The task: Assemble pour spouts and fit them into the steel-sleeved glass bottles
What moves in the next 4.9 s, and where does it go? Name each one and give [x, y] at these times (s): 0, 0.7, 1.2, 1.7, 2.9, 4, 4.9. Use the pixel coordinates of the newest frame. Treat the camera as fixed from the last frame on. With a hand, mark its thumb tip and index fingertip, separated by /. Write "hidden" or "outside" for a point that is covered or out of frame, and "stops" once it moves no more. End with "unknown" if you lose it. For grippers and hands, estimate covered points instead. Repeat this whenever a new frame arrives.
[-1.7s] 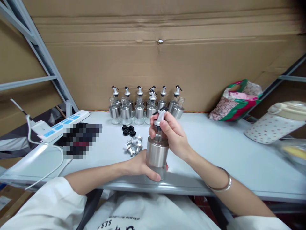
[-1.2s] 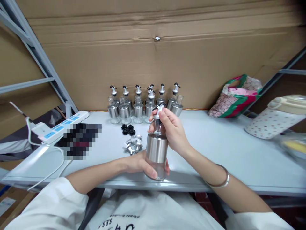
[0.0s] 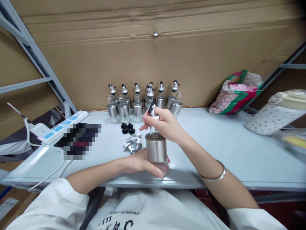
steel-sleeved glass bottle: [156, 149] [156, 153] [158, 151] [163, 105] [161, 110] stops
silver pour spout: [153, 114] [157, 117] [168, 120] [176, 88] [153, 141] [156, 148] [156, 149]
black spout lever: [152, 107] [162, 111] [167, 115] [175, 85] [153, 141] [158, 146] [155, 147]
left hand: [165, 180]/[170, 162] [159, 184]/[171, 168] [163, 182]/[172, 166] [166, 171]/[171, 161] [159, 153]/[162, 157] [166, 165]/[162, 164] [170, 166]/[157, 163]
right hand: [141, 116]/[147, 121] [146, 116]/[151, 114] [153, 127]/[159, 125] [165, 90]/[170, 90] [145, 142]/[147, 138] [146, 153]/[162, 145] [146, 157]/[158, 147]

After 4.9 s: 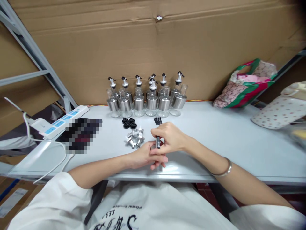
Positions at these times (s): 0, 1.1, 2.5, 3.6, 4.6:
silver pour spout: [158, 144] [155, 145] [156, 147] [155, 152] [155, 149]
black spout lever: [158, 141] [161, 143] [158, 144] [159, 120] [161, 121]
left hand: [173, 161]/[159, 158] [170, 155]/[159, 162] [166, 166]/[155, 157] [168, 167]/[159, 161] [166, 162]/[159, 157]
right hand: [148, 152]/[161, 142] [150, 151]/[164, 140] [150, 155]/[160, 141] [159, 117]/[166, 125] [163, 119]/[158, 117]

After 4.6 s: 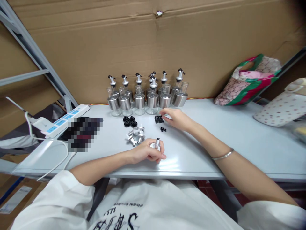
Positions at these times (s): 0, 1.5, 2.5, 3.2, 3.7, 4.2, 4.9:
small black spout cap: [158, 139] [160, 131] [165, 127] [165, 129] hidden hidden hidden
left hand: [166, 159]/[159, 155] [165, 155]/[158, 152] [166, 157]/[160, 153] [167, 156]/[160, 153] [169, 157]/[159, 150] [166, 154]/[158, 149] [170, 151]/[158, 155]
right hand: [163, 117]/[159, 116] [156, 127]/[170, 131] [169, 128]/[168, 128] [170, 128]/[164, 130] [158, 138]/[154, 134] [156, 142]/[153, 142] [158, 140]/[153, 142]

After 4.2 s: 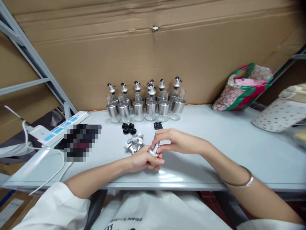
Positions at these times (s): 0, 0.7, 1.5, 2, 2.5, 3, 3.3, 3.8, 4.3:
silver pour spout: [153, 151] [155, 151] [154, 151] [152, 147] [152, 145] [152, 142] [165, 119] [158, 125] [150, 140]
black spout stopper: hidden hidden [152, 156] [150, 151] [150, 148] [148, 147] [138, 129] [123, 126] [125, 124]
left hand: [166, 164]/[158, 158] [169, 161]/[158, 165] [166, 161]/[148, 161] [163, 156]/[153, 158] [163, 157]/[152, 156] [157, 158]/[139, 160] [146, 135]/[139, 130] [115, 128]/[121, 127] [124, 127]/[126, 122]
right hand: [156, 151]/[152, 152] [157, 149]/[152, 151] [152, 144]/[164, 150] [150, 137]/[166, 144] [149, 134]/[164, 145] [160, 136]/[160, 142] [172, 113]/[166, 119] [161, 120]/[161, 128] [155, 141]/[150, 141]

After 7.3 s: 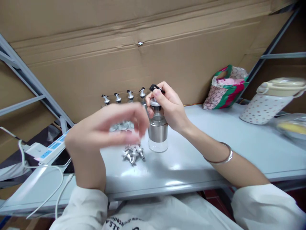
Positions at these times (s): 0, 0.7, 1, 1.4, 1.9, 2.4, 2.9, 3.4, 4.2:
steel-sleeved glass bottle: [158, 130] [155, 135] [151, 134] [151, 129] [148, 123] [149, 140] [158, 155] [155, 148] [156, 144]
silver pour spout with black lever: [155, 98] [150, 108] [153, 106] [156, 102] [159, 105] [161, 113] [166, 111] [163, 112] [163, 109]
left hand: [145, 129]/[143, 127] [161, 139]/[161, 129] unknown
right hand: [151, 87]/[156, 96] [140, 111]/[150, 104] [143, 108]/[148, 100] [145, 102]/[154, 94] [153, 98]/[161, 107] [151, 106]/[166, 113] [155, 99]/[159, 116] [151, 94]/[158, 114] [155, 91]/[157, 111]

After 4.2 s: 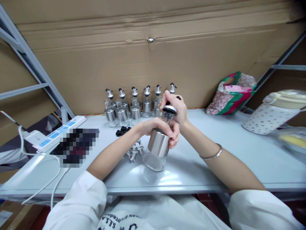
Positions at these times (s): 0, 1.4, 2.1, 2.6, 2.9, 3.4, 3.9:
steel-sleeved glass bottle: [159, 142] [148, 114] stops
silver pour spout with black lever: [170, 108] [191, 89] [182, 90] [170, 115] [170, 117] [149, 134] [148, 138]
left hand: [173, 138]/[173, 137] [159, 105]/[152, 104] [154, 103]/[154, 98] [151, 107]/[153, 100] [149, 112]/[151, 105] [154, 140]/[146, 134] [151, 144]/[146, 140]
right hand: [164, 88]/[163, 109] [202, 71]/[187, 83] [182, 74]/[179, 87] [162, 106]/[165, 111] [162, 112]/[164, 118] [146, 133]/[149, 130] [148, 138]/[146, 139]

